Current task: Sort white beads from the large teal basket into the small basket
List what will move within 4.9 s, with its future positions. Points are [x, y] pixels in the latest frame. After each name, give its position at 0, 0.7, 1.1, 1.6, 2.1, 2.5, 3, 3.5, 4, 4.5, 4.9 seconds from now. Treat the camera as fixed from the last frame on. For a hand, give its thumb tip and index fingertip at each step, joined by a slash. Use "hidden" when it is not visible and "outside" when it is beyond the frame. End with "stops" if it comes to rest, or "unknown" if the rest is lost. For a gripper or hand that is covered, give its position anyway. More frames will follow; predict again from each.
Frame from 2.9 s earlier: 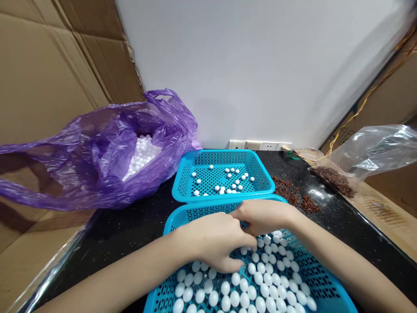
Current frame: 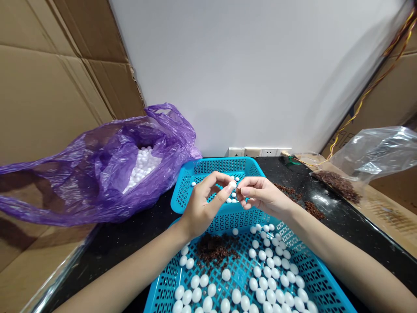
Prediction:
white bead: [233, 184] [234, 185] [233, 183] [232, 182] [231, 180] [232, 179] [233, 180] [234, 181] [235, 184] [236, 183] [227, 177]
small brown bead cap: [238, 190] [239, 188] [238, 186] [239, 185] [239, 180] [236, 179] [239, 181] [238, 183] [238, 185] hidden hidden
left hand: [233, 187]/[234, 187] [234, 190]/[234, 187] [233, 186]/[233, 185] [232, 186]/[233, 184] [232, 184]/[231, 184] [234, 182]/[233, 183] [236, 184]/[235, 185] [236, 185]/[236, 188] [237, 188]/[236, 190] [238, 186]/[238, 191] [230, 177]/[228, 179]
right hand: [241, 192]/[239, 194] [241, 190]/[239, 193] [242, 189]/[239, 191] [241, 186]/[243, 187] [242, 178]/[242, 184] [241, 181]/[242, 186] [242, 182]/[246, 186] [241, 182]/[245, 186] [240, 183]/[244, 188] [241, 183]/[245, 188] [250, 167]/[246, 180]

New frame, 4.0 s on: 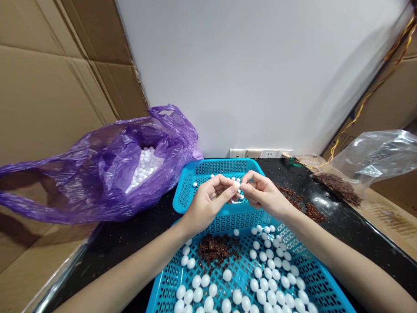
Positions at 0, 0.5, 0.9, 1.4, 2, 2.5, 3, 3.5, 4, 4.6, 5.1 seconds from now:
white bead: [237, 185] [238, 184] [228, 178] hidden hidden hidden hidden hidden hidden hidden hidden
white bead: [237, 232] [237, 232] [237, 232] [237, 232] hidden hidden [257, 249] [238, 188] [240, 190] [228, 177] [240, 191]
left hand: [240, 188]/[238, 190] [240, 187]/[240, 192] [232, 178]/[230, 180] [228, 177]/[224, 173] [231, 234]/[242, 242] [239, 245]/[245, 243] [255, 254]/[256, 240] [240, 190]/[233, 184] [242, 192]/[234, 186] [231, 178]/[224, 174] [243, 195]/[232, 179]
right hand: [242, 184]/[246, 188] [243, 184]/[247, 189] [252, 168]/[248, 181] [250, 170]/[247, 184] [250, 170]/[247, 184] [245, 177]/[244, 200] [240, 214]/[236, 208] [237, 236]/[228, 245] [245, 249]/[240, 263] [246, 192]/[250, 191] [249, 187]/[252, 176]

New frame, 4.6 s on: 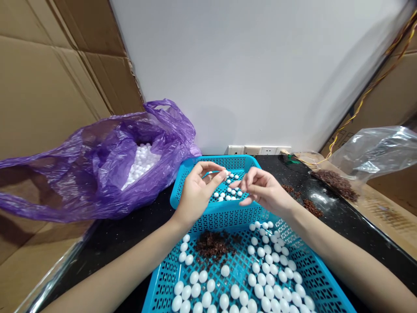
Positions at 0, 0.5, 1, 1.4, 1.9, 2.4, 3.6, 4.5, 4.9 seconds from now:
white bead: [226, 173] [238, 188] [238, 187] [239, 187] [234, 181] [231, 178] [234, 182] [233, 181] [225, 177]
small brown bead cap: [242, 186] [243, 182] [240, 183] [239, 183] [237, 181] [235, 180] [236, 184] [235, 184] hidden
left hand: [229, 174]/[222, 171] [241, 191]/[230, 175] [240, 190]/[228, 172] [239, 190]/[229, 171] [235, 183]/[225, 171] [232, 179]/[223, 171] [235, 183]/[226, 171] [235, 183]/[228, 171] [219, 175]/[214, 161]
right hand: [245, 188]/[248, 188] [247, 184]/[250, 173] [244, 185]/[247, 176] [242, 187]/[236, 165] [249, 171]/[246, 160] [240, 184]/[234, 174] [238, 188]/[234, 182] [237, 190]/[233, 178] [242, 186]/[238, 174]

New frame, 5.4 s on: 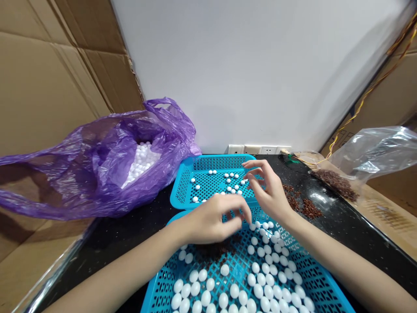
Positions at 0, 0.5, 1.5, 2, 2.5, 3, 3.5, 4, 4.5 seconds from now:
white bead: [251, 250] [251, 250] [249, 249] [238, 247] [254, 198] [254, 186] [254, 186] stops
small brown bead cap: hidden hidden hidden [254, 231] [241, 196] [238, 187] [240, 184] [238, 184] [236, 180]
left hand: [239, 217]/[247, 221] [236, 248]/[245, 246] [229, 252]/[239, 262] [248, 232]/[253, 226] [238, 197]/[234, 193] [236, 188]/[221, 183] [238, 189]/[228, 183] [236, 188]/[227, 178] [235, 182]/[238, 185]
right hand: [250, 176]/[246, 170] [244, 187]/[239, 185] [249, 258]/[250, 244] [245, 257]/[241, 252] [254, 207]/[250, 194] [253, 192]/[252, 185] [251, 191]/[253, 184] [250, 189]/[250, 185] [251, 185]/[251, 184]

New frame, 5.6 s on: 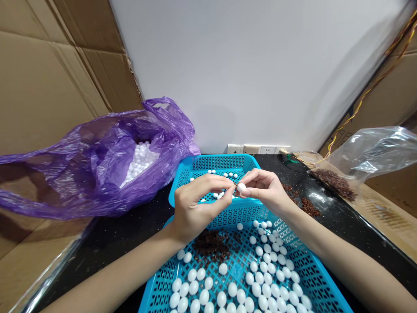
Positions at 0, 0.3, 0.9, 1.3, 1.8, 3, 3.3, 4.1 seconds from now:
white bead: [241, 188] [241, 188] [239, 188] [238, 188] [239, 186] [237, 174] hidden hidden
left hand: [232, 191]/[235, 193] [231, 190]/[236, 192] [230, 193]/[233, 195] [231, 193]/[233, 196] [234, 192]/[233, 193] [231, 190]/[229, 188] [237, 202]/[236, 206] [223, 237]/[218, 244]
right hand: [241, 194]/[244, 187] [241, 195]/[243, 186] [240, 194]/[242, 186] [240, 193]/[242, 186] [240, 193]/[243, 186] [240, 177]/[238, 173] [241, 179]/[241, 166] [245, 228]/[241, 233]

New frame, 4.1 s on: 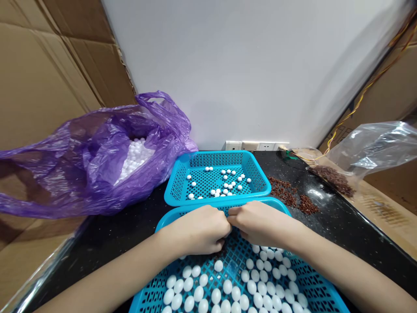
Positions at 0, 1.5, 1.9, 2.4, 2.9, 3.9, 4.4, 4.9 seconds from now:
left hand: [219, 235]/[214, 242] [231, 190]/[229, 192] [227, 183]/[225, 186] [228, 183]/[227, 187] [227, 184]/[225, 186] [232, 182]/[227, 184] stops
right hand: [242, 226]/[238, 231] [237, 191]/[235, 184] [241, 182]/[238, 174] [240, 185]/[239, 177] [239, 186]/[237, 178] [240, 183]/[239, 177] [239, 184]/[239, 178] [239, 188]/[239, 181]

